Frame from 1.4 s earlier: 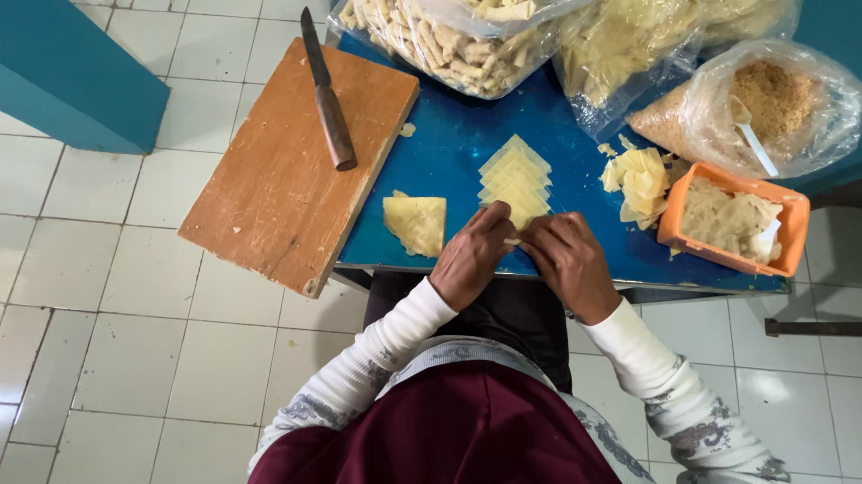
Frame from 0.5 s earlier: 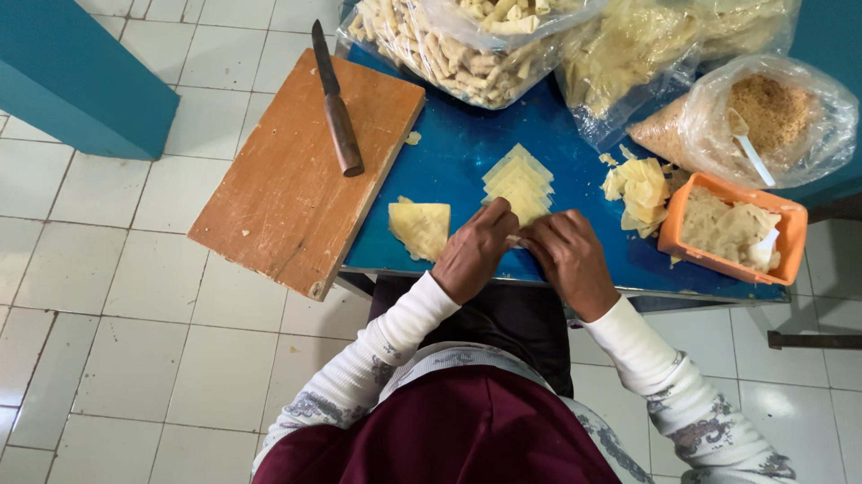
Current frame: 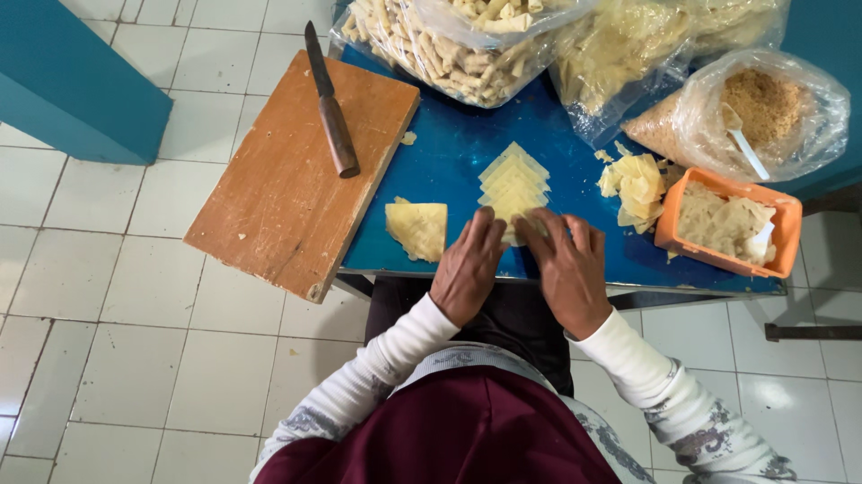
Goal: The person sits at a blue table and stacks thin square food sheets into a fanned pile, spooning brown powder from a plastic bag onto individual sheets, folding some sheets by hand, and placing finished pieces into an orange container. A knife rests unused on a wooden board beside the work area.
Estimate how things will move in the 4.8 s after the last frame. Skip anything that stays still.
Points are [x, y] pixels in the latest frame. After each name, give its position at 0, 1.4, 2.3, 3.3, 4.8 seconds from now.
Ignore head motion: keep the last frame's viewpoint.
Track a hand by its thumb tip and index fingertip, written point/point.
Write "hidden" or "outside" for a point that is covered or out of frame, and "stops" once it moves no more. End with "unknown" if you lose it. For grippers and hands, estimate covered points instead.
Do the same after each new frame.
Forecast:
white plastic spoon: [742, 142] hidden [748, 145] [539, 218] hidden
left hand: [504, 247]/[503, 226] [509, 264]/[512, 230] [504, 264]/[508, 231] [490, 235]/[479, 224] [489, 240]/[497, 223]
right hand: [537, 245]/[521, 218] outside [776, 168]/[776, 163] [571, 222]/[566, 214] [686, 163]/[683, 159]

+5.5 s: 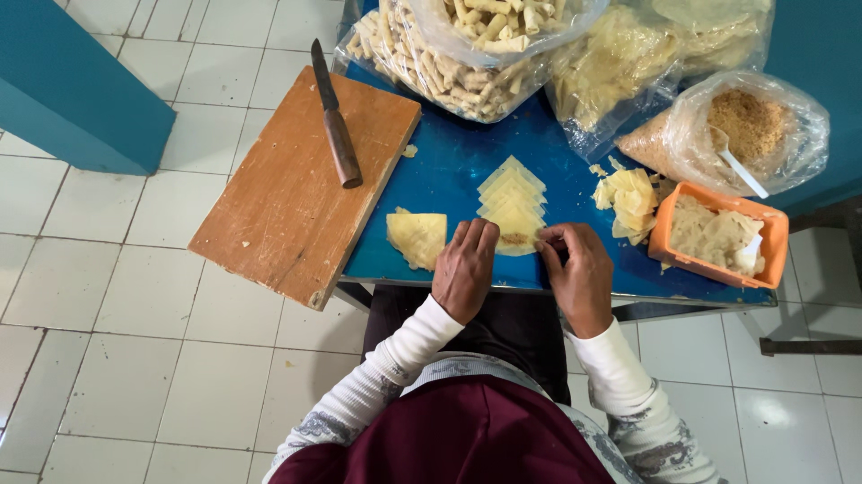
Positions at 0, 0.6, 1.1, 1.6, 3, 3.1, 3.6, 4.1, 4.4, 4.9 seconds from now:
thin yellow pastry sheet (roll): [516, 235] [515, 236] [512, 239] [516, 230] [509, 231] [509, 232] [508, 229] [508, 207] [506, 203] [563, 144]
left hand: [486, 247]/[492, 235] [493, 239]/[492, 239] [510, 259]/[506, 233] [500, 225]/[504, 227] [505, 221]/[502, 224] [507, 227]/[504, 224] [501, 236]/[501, 219] [504, 263]/[511, 235] stops
right hand: [537, 243]/[548, 232] [538, 244]/[536, 229] [534, 254]/[522, 231] [526, 233]/[525, 222] [514, 234]/[519, 225] [514, 232]/[518, 225] [527, 243]/[515, 212] [527, 202]/[508, 166] [511, 207]/[503, 170] [580, 134]/[573, 104]

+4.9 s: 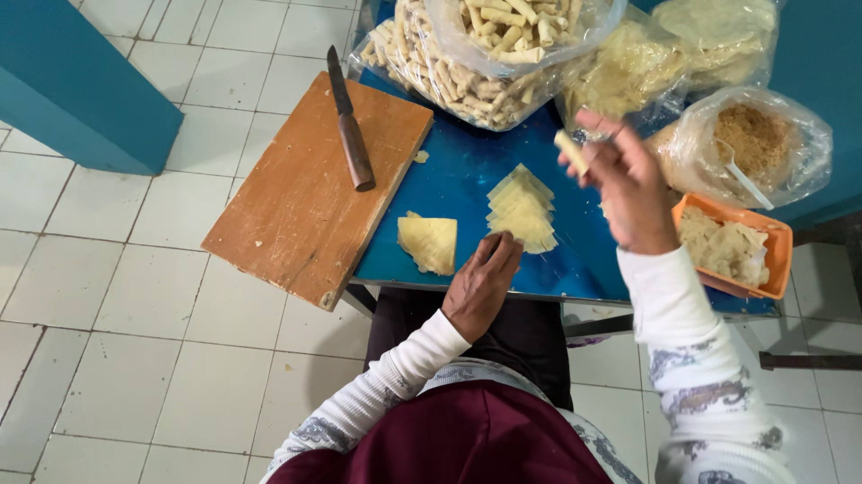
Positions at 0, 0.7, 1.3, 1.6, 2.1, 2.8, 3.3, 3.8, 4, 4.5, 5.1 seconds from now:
pale torn pastry scrap: hidden [623, 203] [614, 205] [561, 240] [537, 242] [530, 242] [524, 265] [482, 230] [480, 224] [493, 227] hidden
thin yellow pastry scrap: hidden hidden hidden hidden hidden hidden hidden hidden hidden [618, 195] [529, 218]
left hand: [511, 266]/[517, 240] [522, 281]/[528, 247] [521, 264]/[523, 239] [551, 251]/[541, 243] [522, 248]/[511, 246] [519, 250]/[516, 234] [526, 258]/[519, 266] [497, 230]/[507, 235] [497, 223]/[511, 229] [512, 226]/[509, 226] [521, 214]/[518, 213]
right hand: [588, 144]/[581, 115] [641, 195]/[636, 186] [631, 204]/[628, 199] [574, 238]/[578, 229] [615, 225]/[596, 200] [531, 254]/[547, 253] [548, 256]/[548, 261] [619, 200]/[606, 194] [618, 203]/[617, 197] [626, 208]/[629, 203] [540, 218]/[546, 211]

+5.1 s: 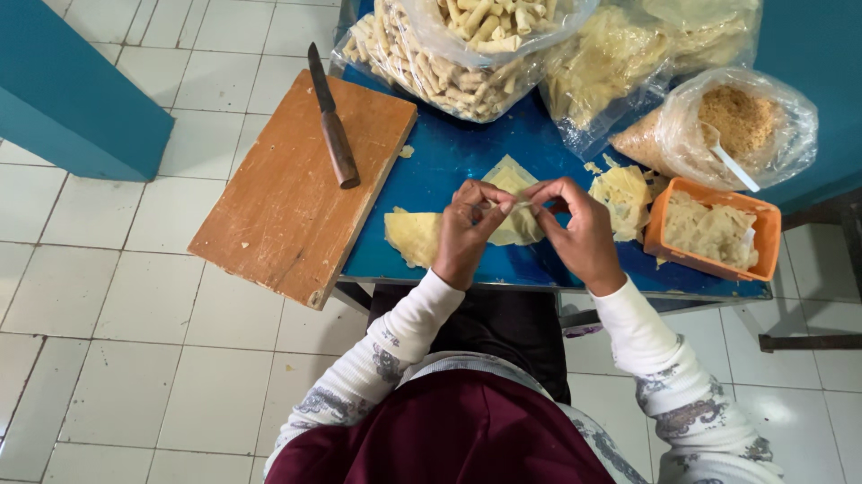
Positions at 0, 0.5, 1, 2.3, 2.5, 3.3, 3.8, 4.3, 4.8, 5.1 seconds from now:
white plastic spoon: [729, 160] [729, 160] hidden [570, 207] [536, 225] [531, 225] [640, 194] [680, 179] [726, 162] [726, 162]
left hand: [511, 206]/[509, 205] [489, 246]/[498, 232] [494, 239]/[486, 217] [492, 239]/[470, 225] [490, 238]/[473, 225] [474, 234]/[477, 228] [487, 234]/[483, 226] [499, 240]/[494, 223] [514, 255]/[520, 223] [517, 260]/[525, 232]
right hand: [531, 209]/[537, 202] [535, 248]/[527, 238] [702, 178]/[697, 175] [608, 219]/[599, 210] [570, 232]/[566, 222] [567, 224]/[564, 219] [672, 210]/[665, 202] [668, 188]/[666, 180] [547, 233]/[553, 233] [541, 231]/[540, 223]

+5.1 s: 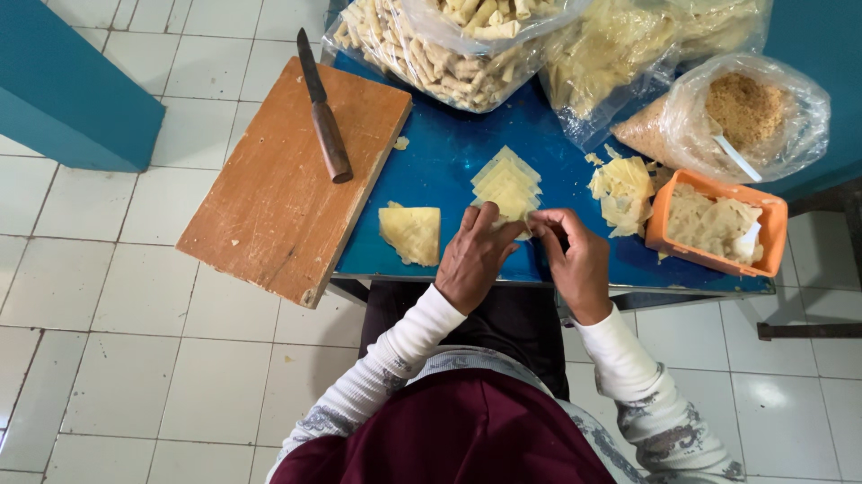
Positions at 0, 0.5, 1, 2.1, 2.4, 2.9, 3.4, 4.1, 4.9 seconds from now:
thin yellow pastry sheet (roll): [517, 222] [511, 223] [510, 217] [508, 213] [506, 213] [507, 215] [504, 207] stops
left hand: [515, 252]/[524, 224] [507, 249]/[502, 220] [488, 215]/[493, 215] [503, 206]/[496, 210] [503, 220]/[501, 210] [498, 208]/[494, 210] [494, 207]/[496, 203] [499, 201]/[513, 187] [500, 238]/[506, 213]
right hand: [540, 223]/[539, 214] [526, 230]/[525, 216] [523, 217]/[519, 207] [515, 218]/[516, 209] [515, 216]/[519, 209] [515, 215]/[516, 207] [524, 223]/[515, 199] stops

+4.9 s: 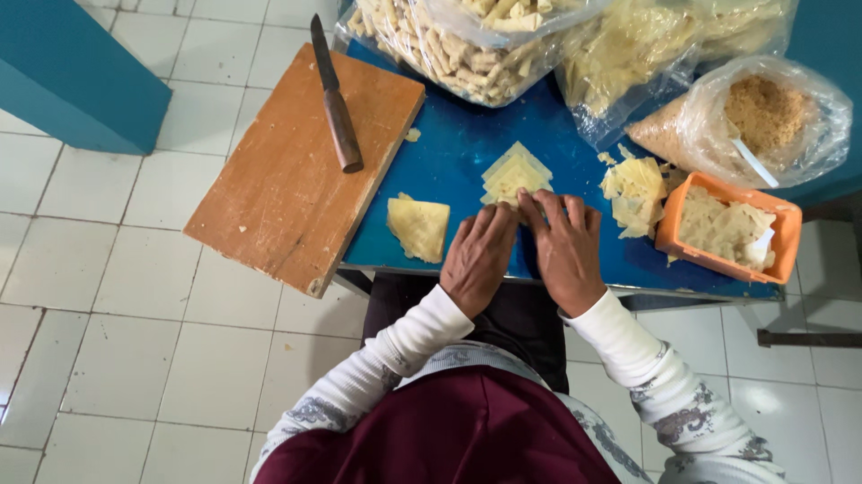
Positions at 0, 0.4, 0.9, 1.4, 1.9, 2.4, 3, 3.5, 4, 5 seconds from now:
white plastic spoon: [749, 156] [749, 156] [749, 156] [749, 156] [749, 156] [749, 156] [738, 152] [739, 156] [761, 141] [537, 212]
thin yellow pastry sheet (roll): [513, 203] [510, 189] [514, 181] [556, 161] hidden hidden hidden hidden hidden hidden
left hand: [506, 235]/[514, 210] [513, 251]/[514, 214] [522, 254]/[517, 221] [525, 251]/[521, 210] [520, 257]/[520, 216] [517, 258]/[517, 217] [501, 237]/[498, 214] [494, 216]/[478, 202] [486, 211]/[477, 201] [471, 212]/[477, 200]
right hand: [532, 225]/[521, 193] [542, 202]/[522, 166] [528, 185]/[522, 144] [572, 158]/[557, 143] [541, 96]/[534, 80] [512, 171]/[515, 172] [755, 171]/[762, 170] [766, 179]/[758, 179] [795, 171]/[788, 163] [575, 218]/[570, 210]

